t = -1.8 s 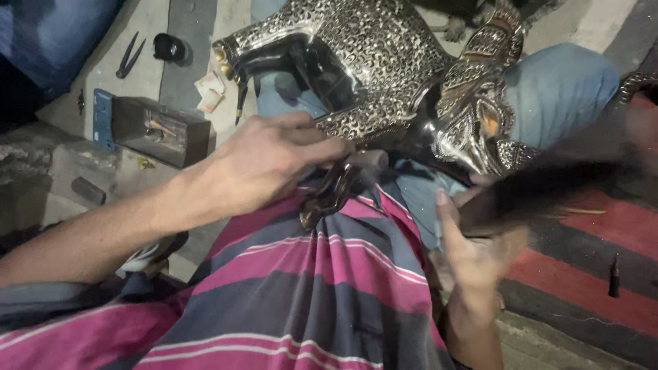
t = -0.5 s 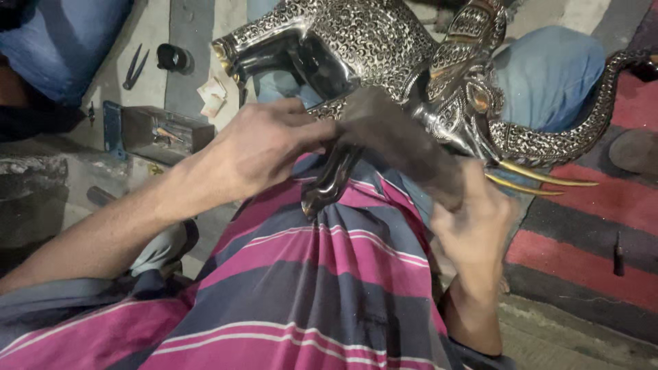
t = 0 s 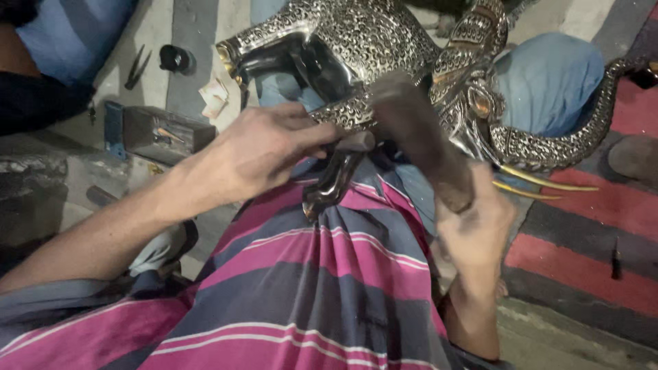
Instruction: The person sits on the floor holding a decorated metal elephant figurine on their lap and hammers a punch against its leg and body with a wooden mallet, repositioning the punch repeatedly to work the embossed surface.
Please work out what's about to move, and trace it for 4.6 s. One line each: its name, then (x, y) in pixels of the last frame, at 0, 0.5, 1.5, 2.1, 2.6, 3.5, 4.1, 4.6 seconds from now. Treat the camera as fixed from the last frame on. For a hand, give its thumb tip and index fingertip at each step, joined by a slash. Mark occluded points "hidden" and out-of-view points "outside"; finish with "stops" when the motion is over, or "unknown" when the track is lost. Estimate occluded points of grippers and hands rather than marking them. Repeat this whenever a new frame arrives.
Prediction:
dark wooden mallet: (424, 142) (454, 152) (448, 149) (481, 153) (406, 152) (514, 160) (547, 171) (562, 182)
metal punch: (352, 143) (354, 148) (349, 148) (339, 146) (335, 143) (432, 107) (435, 123) (431, 123)
left hand: (315, 157)/(331, 138) (310, 159)/(336, 139) (294, 158)/(328, 140) (288, 166)/(319, 137) (307, 155)/(323, 134) (411, 127)/(412, 110) (379, 131)/(425, 105) (381, 132)/(419, 109)
right hand: (435, 193)/(458, 170) (437, 182)/(458, 169) (434, 191)/(455, 178) (417, 188)/(436, 181) (426, 208)/(446, 176) (485, 216)/(539, 187) (498, 218)/(558, 188) (498, 218)/(555, 187)

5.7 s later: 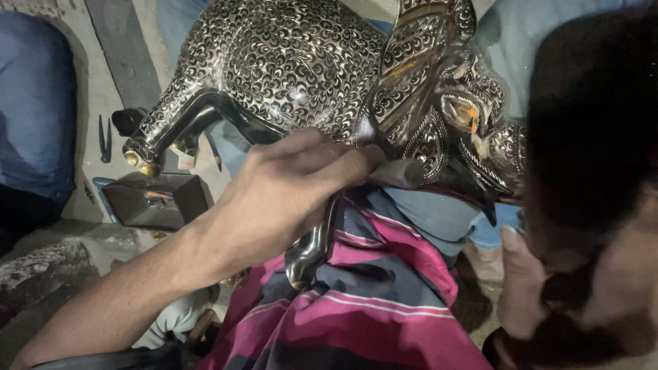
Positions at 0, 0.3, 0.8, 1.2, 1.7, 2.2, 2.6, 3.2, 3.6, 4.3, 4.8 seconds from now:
dark wooden mallet: (591, 149) (587, 161) (575, 148) (455, 154) (440, 139) (429, 133) (448, 141) (454, 164) (470, 176) (507, 176) (437, 169)
metal punch: (394, 173) (394, 175) (391, 167) (382, 171) (376, 167) (371, 169) (373, 174) (359, 178) (345, 191) (369, 204) (353, 196)
left hand: (337, 184)/(369, 153) (325, 191)/(362, 156) (324, 192)/(356, 158) (325, 194)/(358, 153) (340, 193)/(348, 160) (338, 194)/(346, 157) (319, 201)/(338, 169) (309, 209)/(339, 169) (300, 220)/(329, 182) (290, 228)/(333, 187) (293, 222)/(324, 184)
right hand: (520, 228)/(593, 181) (518, 227)/(587, 182) (514, 223)/(578, 177) (508, 211)/(571, 166) (502, 210)/(560, 165) (497, 199)/(548, 154) (498, 202)/(548, 157) (498, 199)/(542, 156) (502, 203)/(547, 160) (498, 209)/(537, 169) (489, 209)/(525, 172)

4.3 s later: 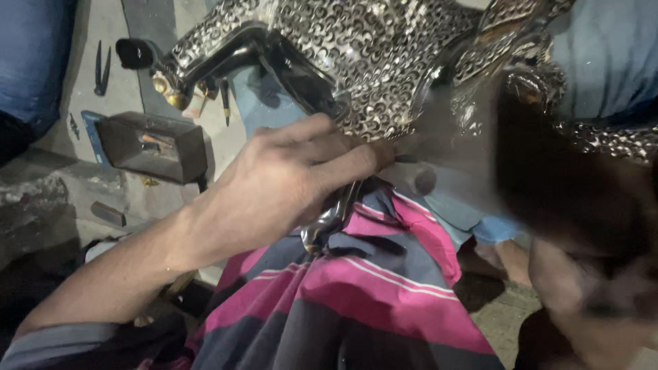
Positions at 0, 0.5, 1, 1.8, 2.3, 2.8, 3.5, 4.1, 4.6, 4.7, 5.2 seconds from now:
dark wooden mallet: (550, 170) (477, 154) (457, 155) (529, 140) (459, 162) (431, 170) (479, 181) (423, 172) (464, 172) (457, 179) (427, 186)
metal punch: (408, 177) (393, 166) (387, 162) (379, 157) (359, 162) (358, 163) (356, 165) (355, 169) (354, 172) (349, 176) (337, 177)
left hand: (318, 190)/(376, 153) (322, 184)/(367, 149) (311, 194)/(357, 156) (306, 190)/(350, 150) (307, 194)/(335, 163) (330, 183)/(338, 157) (315, 186)/(328, 162) (318, 190)/(330, 161) (309, 193)/(329, 164) (305, 194)/(325, 166) (291, 205)/(327, 168)
right hand: (532, 202)/(585, 167) (522, 200)/(571, 168) (522, 201)/(564, 146) (514, 218)/(556, 139) (508, 212)/(536, 145) (502, 232)/(530, 171) (495, 218)/(570, 146) (489, 221)/(517, 153) (486, 204)/(547, 154) (485, 221)/(520, 159) (484, 220)/(509, 171)

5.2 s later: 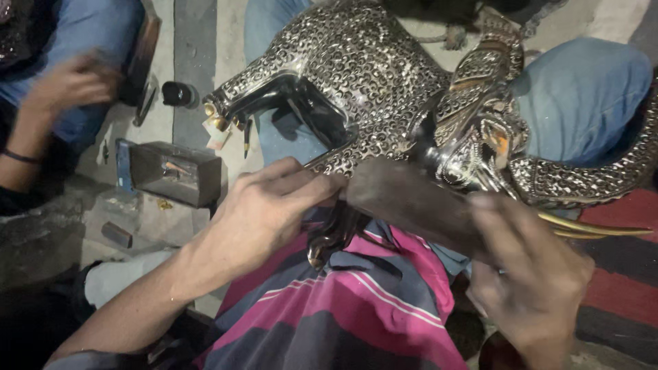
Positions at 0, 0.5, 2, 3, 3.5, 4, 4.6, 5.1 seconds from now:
engraved metal elephant figurine: (399, 101) (399, 101) (399, 101) (399, 101) (385, 105) (400, 112) (395, 104) (390, 105)
dark wooden mallet: (419, 206) (436, 206) (423, 212) (449, 227) (490, 196) (523, 248) (549, 273) (498, 234)
metal punch: (343, 192) (347, 192) (338, 202) (340, 213) (333, 177) (363, 208) (357, 217) (357, 210)
left hand: (302, 215)/(336, 183) (300, 212)/(333, 180) (294, 220)/(326, 187) (283, 231)/(319, 198) (310, 213)/(329, 167) (314, 218)/(338, 200) (294, 211)/(348, 196) (307, 207)/(350, 191)
right hand: (470, 240)/(484, 190) (486, 253)/(518, 196) (475, 255)/(494, 211) (459, 242)/(482, 212) (461, 234)/(512, 197) (477, 241)/(539, 223) (494, 263)/(538, 239) (501, 263)/(524, 206)

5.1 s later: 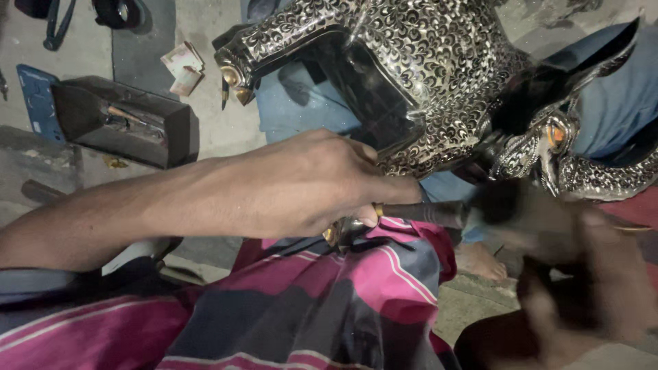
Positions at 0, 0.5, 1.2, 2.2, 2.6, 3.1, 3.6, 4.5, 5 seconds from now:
engraved metal elephant figurine: (461, 87) (460, 83) (459, 72) (454, 66) (459, 61) (461, 61) (461, 92) (431, 120) (445, 80)
dark wooden mallet: (535, 228) (535, 225) (543, 222) (587, 208) (494, 183) (464, 160) outside (648, 231) outside
metal punch: (419, 213) (416, 214) (414, 208) (403, 198) (386, 187) (364, 180) (83, 21) outside (175, 61)
left hand: (352, 202)/(411, 191) (352, 198)/(414, 193) (362, 205)/(407, 192) (361, 205)/(387, 193) (353, 194)/(387, 177) (342, 195)/(363, 177) (203, 56)/(206, 41) (263, 23)/(272, 37) (213, 95)/(212, 76)
right hand: (532, 255)/(570, 207) (531, 274)/(555, 226) (548, 244)/(593, 186) (544, 229)/(575, 175) (537, 224)/(563, 171) (524, 220)/(559, 123) (597, 245)/(654, 244) outside/(645, 169) outside

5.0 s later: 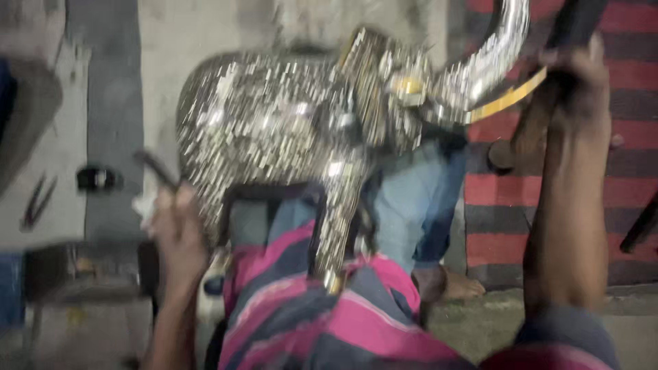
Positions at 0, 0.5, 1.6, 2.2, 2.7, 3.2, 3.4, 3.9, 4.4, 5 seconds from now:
engraved metal elephant figurine: (324, 123) (305, 139) (308, 164) stops
dark wooden mallet: (565, 46) (467, 128) (420, 199) (419, 195) (384, 214) (404, 208) (415, 209) (377, 216) (410, 204) (445, 187)
metal punch: (157, 172) (177, 174) (349, 222) (350, 213) (349, 211) (349, 214) (348, 216) (342, 218) (346, 221) (345, 224)
left hand: (187, 185)/(183, 180) (192, 185)/(185, 180) (337, 243)/(345, 216) (330, 245)/(343, 207) (334, 240)/(342, 208) (332, 244)/(342, 209) (331, 247)/(342, 215) (328, 248)/(342, 217) (328, 261)/(341, 217) (331, 250)/(340, 218)
right hand: (550, 39)/(552, 14) (468, 60)/(452, 74) (401, 238)/(417, 228) (402, 234)/(413, 218) (408, 243)/(414, 222) (402, 238)/(415, 219) (398, 235)/(411, 215) (400, 236)/(413, 226) (397, 235)/(412, 221) (412, 224)/(427, 215)

